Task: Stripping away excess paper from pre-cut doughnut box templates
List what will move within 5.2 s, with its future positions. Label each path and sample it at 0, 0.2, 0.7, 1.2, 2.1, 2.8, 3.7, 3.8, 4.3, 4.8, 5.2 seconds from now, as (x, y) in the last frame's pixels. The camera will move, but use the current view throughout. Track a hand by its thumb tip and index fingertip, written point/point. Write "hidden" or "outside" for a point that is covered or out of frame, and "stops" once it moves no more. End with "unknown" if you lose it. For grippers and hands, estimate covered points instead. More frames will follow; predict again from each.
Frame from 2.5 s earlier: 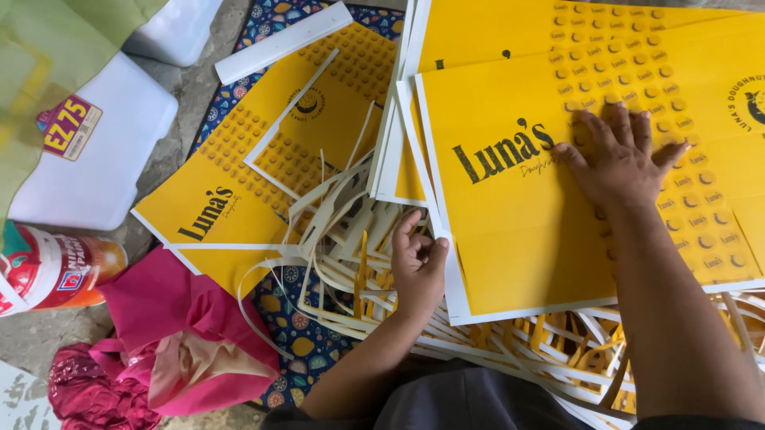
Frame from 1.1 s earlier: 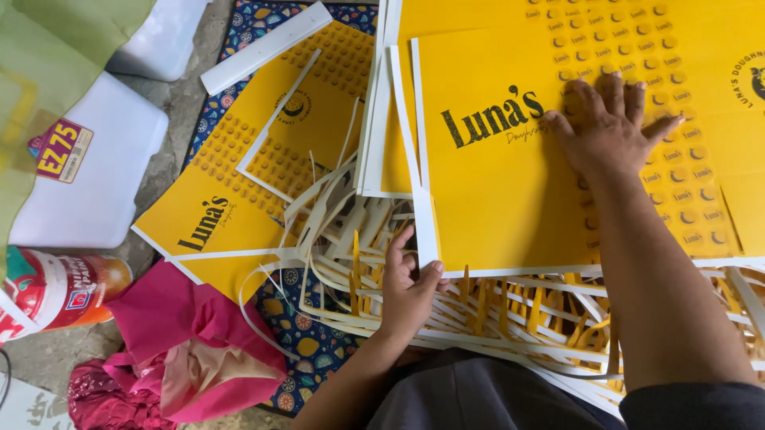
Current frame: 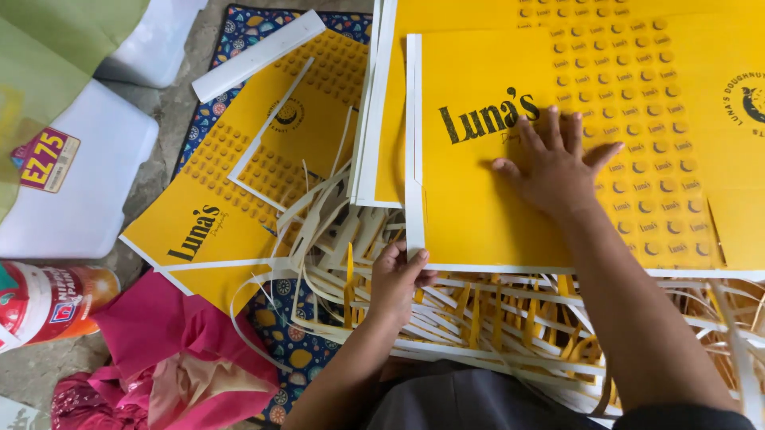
yellow doughnut box template: (675, 143) (674, 135) (686, 142) (661, 154) (669, 154) (675, 163) (675, 172) (673, 175) (597, 152) (585, 172) (584, 174)
white paper trim strip: (416, 245) (416, 241) (412, 250) (571, 268) (636, 278) (640, 288) (658, 300) (654, 306) (715, 323) (662, 334) (658, 345)
left hand: (423, 254)/(418, 251) (422, 251)/(417, 249) (417, 260)/(404, 245) (535, 202)/(537, 167) (561, 179)/(568, 145) (560, 181)/(565, 149) (555, 180)/(560, 150) (553, 179)/(560, 150) (468, 169)/(484, 141) (704, 213)/(700, 166) (721, 218)/(709, 164)
right hand: (498, 155)/(518, 117) (496, 151)/(518, 113) (509, 149)/(531, 114) (566, 273)/(544, 288) (636, 277)/(597, 282) (642, 295)/(612, 296) (655, 294)/(635, 315) (651, 300)/(632, 317) (737, 346)/(689, 324) (672, 334)/(652, 348) (659, 345)/(659, 374)

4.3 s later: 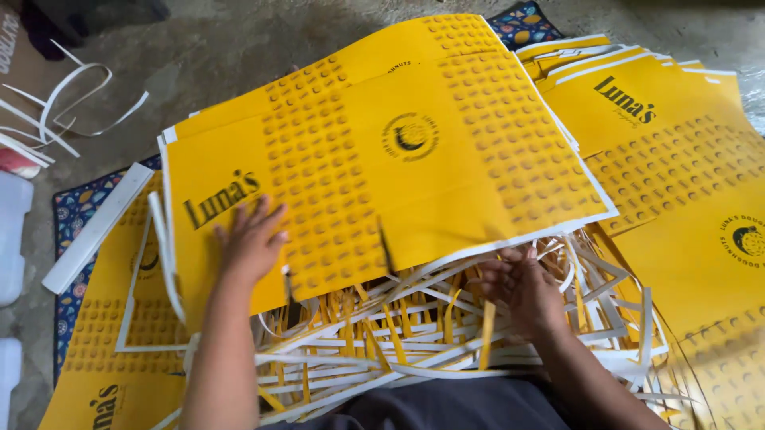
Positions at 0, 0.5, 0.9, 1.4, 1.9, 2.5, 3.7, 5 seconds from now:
yellow doughnut box template: (359, 173) (351, 193) (350, 196) (322, 192) (303, 190) (302, 193) (306, 193) (310, 191)
white paper trim strip: (508, 244) (477, 274) (475, 284) (486, 291) (456, 314) (434, 336) (442, 281) (447, 271)
left hand: (282, 233)/(286, 205) (431, 181)/(417, 151) (443, 178)/(425, 146) (403, 193)/(393, 157) (378, 175)/(343, 150) (376, 179)/(345, 149) (373, 193)/(351, 156) (373, 196)/(353, 159)
right hand: (526, 252)/(498, 253) (481, 269)/(477, 288) (476, 284)/(485, 306) (530, 288)/(490, 296) (486, 302)/(487, 318) (461, 312)/(460, 328) (449, 292)/(456, 297) (464, 263)/(469, 281)

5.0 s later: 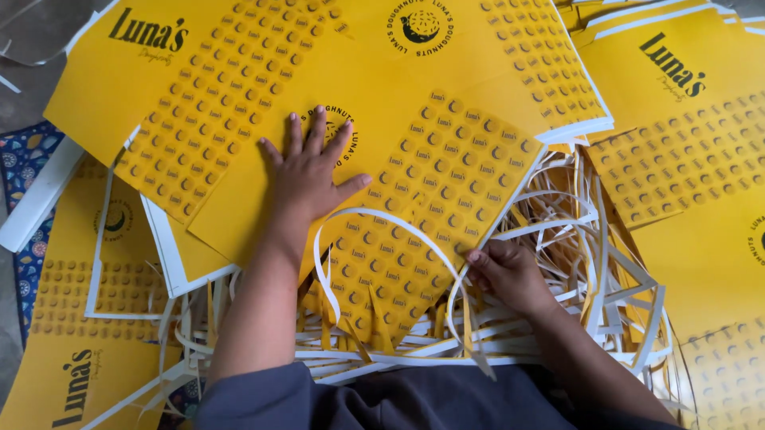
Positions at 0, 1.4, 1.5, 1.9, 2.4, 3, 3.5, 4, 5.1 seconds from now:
yellow doughnut box template: (293, 161) (290, 166) (290, 158) (288, 157) (262, 141) (276, 145) (321, 127) (664, 175) (579, 216)
white paper trim strip: (448, 260) (470, 224) (481, 219) (487, 233) (509, 271) (512, 306) (512, 306) (512, 306) hidden
left hand: (369, 174)/(346, 123) (367, 186)/(354, 130) (369, 186)/(354, 131) (370, 184)/(351, 131) (375, 138)/(337, 99) (415, 219)/(382, 164) (399, 242)/(409, 203) (579, 273)/(633, 238) unknown
right hand: (469, 252)/(472, 272) (522, 220)/(512, 250) (541, 194)/(519, 217) (536, 188)/(536, 189) (545, 288)/(522, 283) (550, 237)/(540, 222) (553, 202)/(556, 195) outside (738, 270)/outside

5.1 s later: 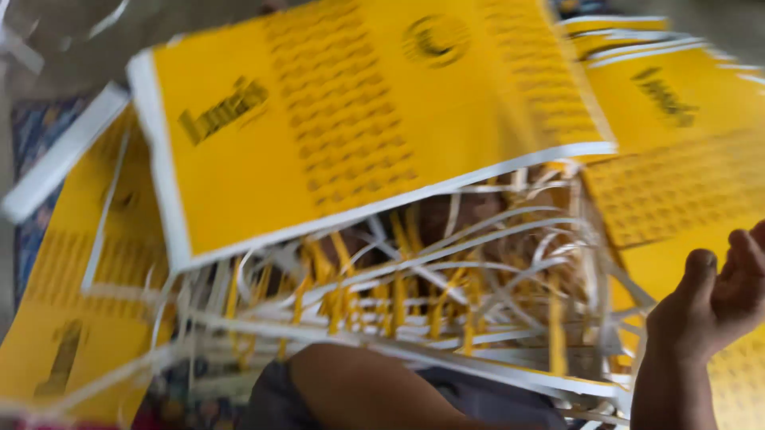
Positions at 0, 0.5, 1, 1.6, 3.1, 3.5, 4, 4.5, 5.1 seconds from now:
yellow doughnut box template: (388, 102) (388, 102) (388, 102) (370, 107) (366, 136) (378, 141) (385, 136) (377, 140) (376, 136)
white paper trim strip: hidden hidden hidden (274, 260) (227, 337) (247, 338) (250, 299) (247, 299) (258, 286)

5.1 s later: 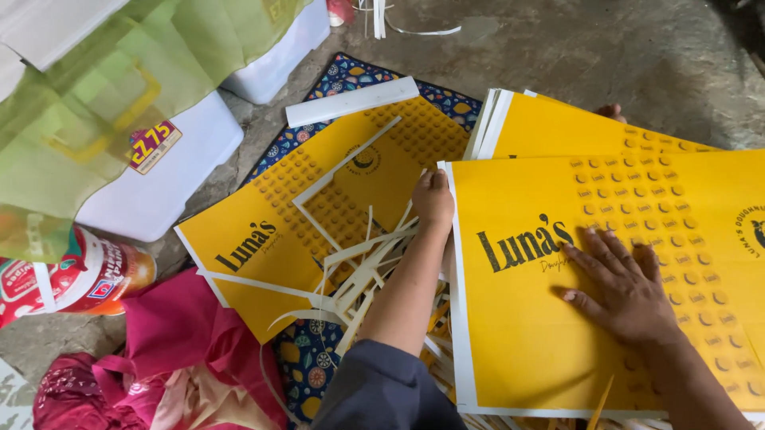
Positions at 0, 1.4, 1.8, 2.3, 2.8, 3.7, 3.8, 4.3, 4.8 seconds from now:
yellow doughnut box template: (691, 281) (718, 289) (714, 296) (719, 292) (722, 295) (728, 301) (726, 306) (733, 308) (738, 302)
white paper trim strip: (460, 305) (448, 263) (452, 334) (455, 317) (456, 327) (453, 346) (452, 347) (451, 353) (447, 326)
left hand: (438, 172)/(440, 191) (445, 246)/(446, 249) (448, 302)/(451, 309) (447, 305)/(451, 312) (457, 311)/(454, 336) (470, 369)/(455, 332) (466, 378)/(441, 330) (460, 376)/(439, 338) (456, 340)/(450, 330)
right hand: (566, 295)/(566, 245) (567, 292)/(571, 244) (567, 289)/(569, 243) (566, 289)/(569, 242) (565, 289)/(569, 244) (567, 283)/(573, 239) (565, 283)/(570, 239) (558, 282)/(572, 240) (528, 287)/(545, 246)

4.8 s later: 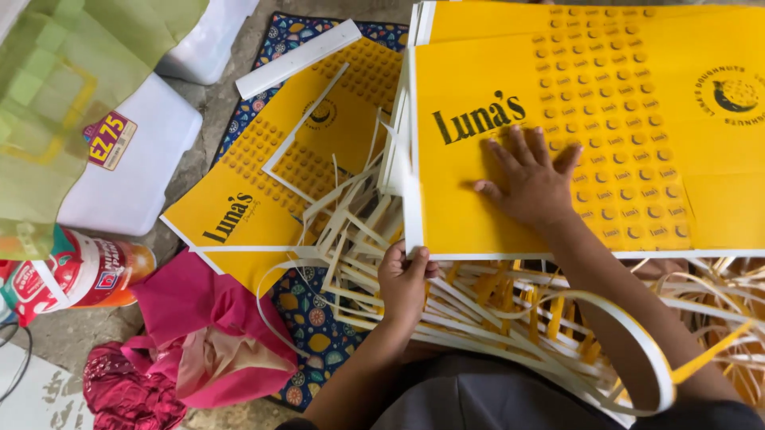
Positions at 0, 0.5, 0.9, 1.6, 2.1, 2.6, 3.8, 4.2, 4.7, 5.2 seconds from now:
yellow doughnut box template: (663, 143) (662, 131) (662, 130) (674, 136) (659, 150) (653, 146) (616, 168) (599, 174) (572, 173) (578, 162)
white paper trim strip: (415, 239) (418, 231) (417, 232) (414, 250) (567, 252) (548, 264) (603, 296) (680, 323) (683, 345) (685, 348)
left hand: (424, 249)/(419, 243) (424, 244)/(423, 240) (423, 248)/(421, 243) (423, 263)/(403, 245) (547, 171)/(550, 139) (581, 167)/(577, 129) (676, 165)/(655, 113) (650, 177)/(640, 125) (747, 179)/(720, 123) (755, 193)/(734, 134)
right hand: (476, 183)/(489, 142) (473, 170)/(491, 134) (474, 169)/(491, 134) (480, 168)/(500, 127) (567, 267)/(545, 276) (555, 254)/(543, 267) (608, 295)/(595, 307) (677, 323)/(677, 310) (681, 340)/(669, 354) (695, 356)/(674, 358)

